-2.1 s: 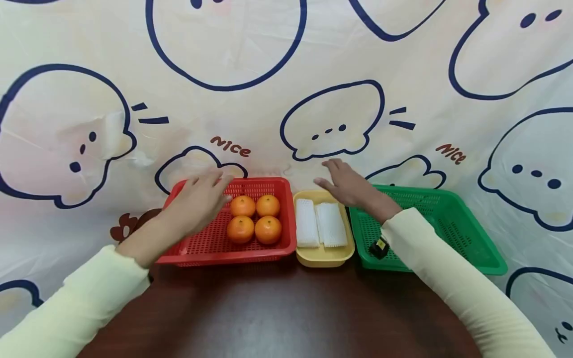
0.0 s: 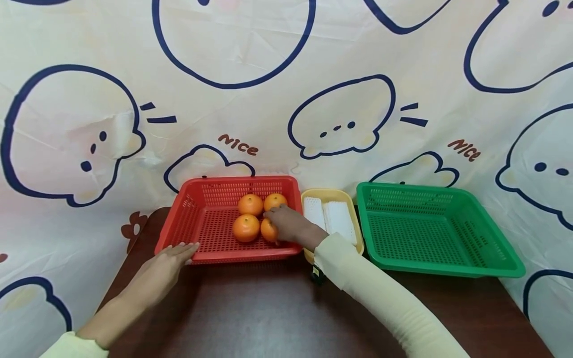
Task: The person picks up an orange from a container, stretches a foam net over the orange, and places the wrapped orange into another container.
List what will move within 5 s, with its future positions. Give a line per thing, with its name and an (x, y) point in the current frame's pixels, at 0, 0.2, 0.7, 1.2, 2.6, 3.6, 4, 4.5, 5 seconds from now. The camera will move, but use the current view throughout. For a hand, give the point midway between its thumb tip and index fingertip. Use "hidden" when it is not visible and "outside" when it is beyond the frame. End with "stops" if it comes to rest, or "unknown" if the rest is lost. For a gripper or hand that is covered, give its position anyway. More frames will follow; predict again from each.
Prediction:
orange: (270, 230) (271, 226) (276, 212) (289, 209) (317, 254) (321, 291) stops
left hand: (190, 252) (190, 253) (199, 249) (244, 224) (309, 254) (314, 289) stops
right hand: (262, 226) (264, 225) (265, 214) (280, 209) (312, 255) (319, 291) (318, 292) (319, 291) (318, 274)

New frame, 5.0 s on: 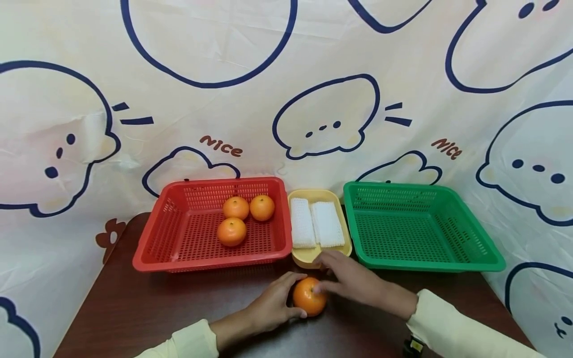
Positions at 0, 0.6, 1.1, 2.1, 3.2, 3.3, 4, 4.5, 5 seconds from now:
white foam net sleeve: (302, 221) (302, 221) (301, 222) (302, 219) (310, 202) (311, 201) (308, 214) (305, 229) (303, 241)
left hand: (302, 294) (300, 295) (299, 295) (298, 293) (297, 293) (297, 292) (288, 245) (288, 227) (295, 235)
right hand: (306, 277) (301, 216) (299, 219) (299, 215) (309, 199) (310, 198) (307, 212) (306, 228) (302, 238)

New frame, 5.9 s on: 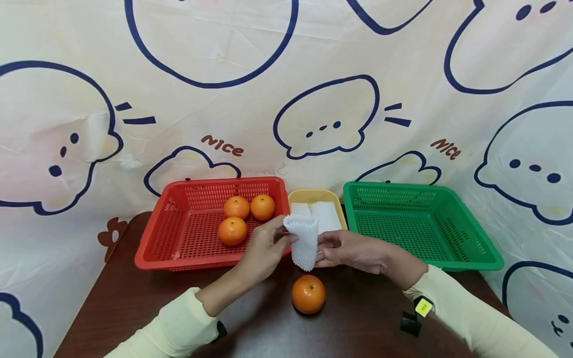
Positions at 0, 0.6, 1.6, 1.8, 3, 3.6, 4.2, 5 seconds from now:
white foam net sleeve: (304, 241) (310, 248) (313, 236) (311, 237) (313, 244) (316, 267) (314, 291) (310, 294)
left hand: (295, 229) (302, 239) (289, 239) (290, 242) (292, 249) (291, 249) (285, 275) (285, 279)
right hand: (306, 245) (306, 256) (305, 247) (304, 246) (316, 230) (316, 250) (315, 271) (314, 276)

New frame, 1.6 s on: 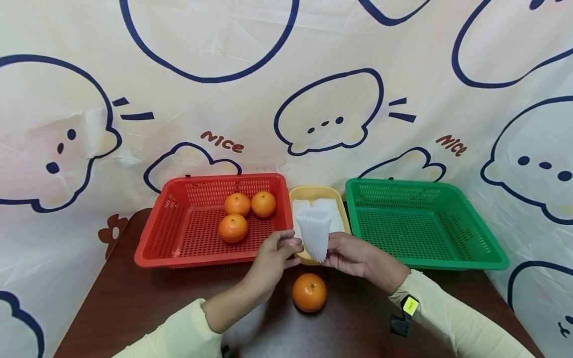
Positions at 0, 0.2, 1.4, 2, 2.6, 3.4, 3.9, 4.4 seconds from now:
white foam net sleeve: (314, 234) (313, 235) (314, 242) (317, 265) (314, 290) (311, 293) (311, 289) (309, 284)
left hand: (289, 238) (290, 240) (292, 247) (292, 248) (286, 274) (286, 277) (284, 273) (290, 268)
right hand: (306, 245) (305, 245) (317, 229) (317, 249) (316, 269) (315, 275) (314, 269) (316, 262)

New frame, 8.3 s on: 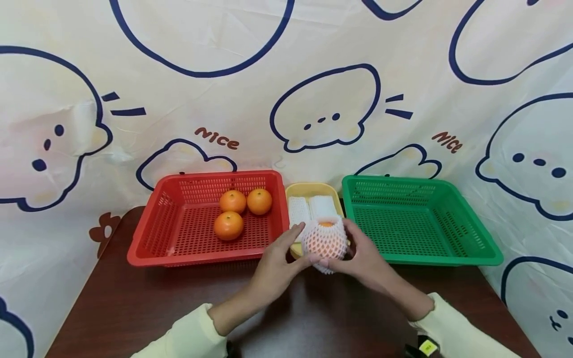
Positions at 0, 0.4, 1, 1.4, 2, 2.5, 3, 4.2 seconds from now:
orange: (325, 241) (369, 190) (365, 200) (364, 207) stops
white foam net sleeve: (325, 243) (366, 190) (362, 200) (361, 206) (361, 206) (360, 206) (367, 205) (367, 205)
left hand: (309, 240) (355, 252) (368, 255) (368, 256) (369, 256) (370, 255) (307, 250) (149, 258)
right hand: (321, 235) (363, 189) (361, 197) (358, 204) (358, 205) (358, 205) (339, 196) (219, 224)

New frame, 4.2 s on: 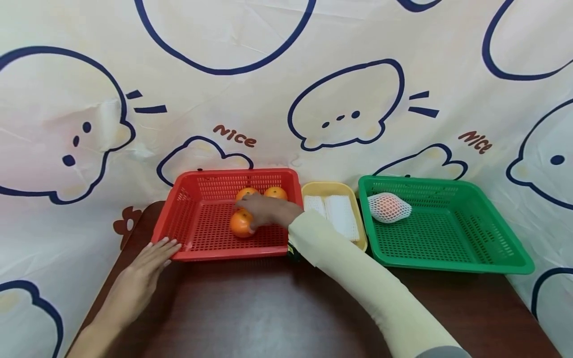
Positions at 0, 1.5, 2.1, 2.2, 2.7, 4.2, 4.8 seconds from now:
orange: (243, 224) (239, 212) (273, 215) (281, 217) (310, 231) (335, 279) (331, 292)
left hand: (169, 253) (174, 246) (247, 218) (261, 219) (300, 230) (326, 278) (322, 291)
right hand: (235, 221) (227, 213) (263, 213) (270, 215) (299, 229) (331, 278) (326, 289)

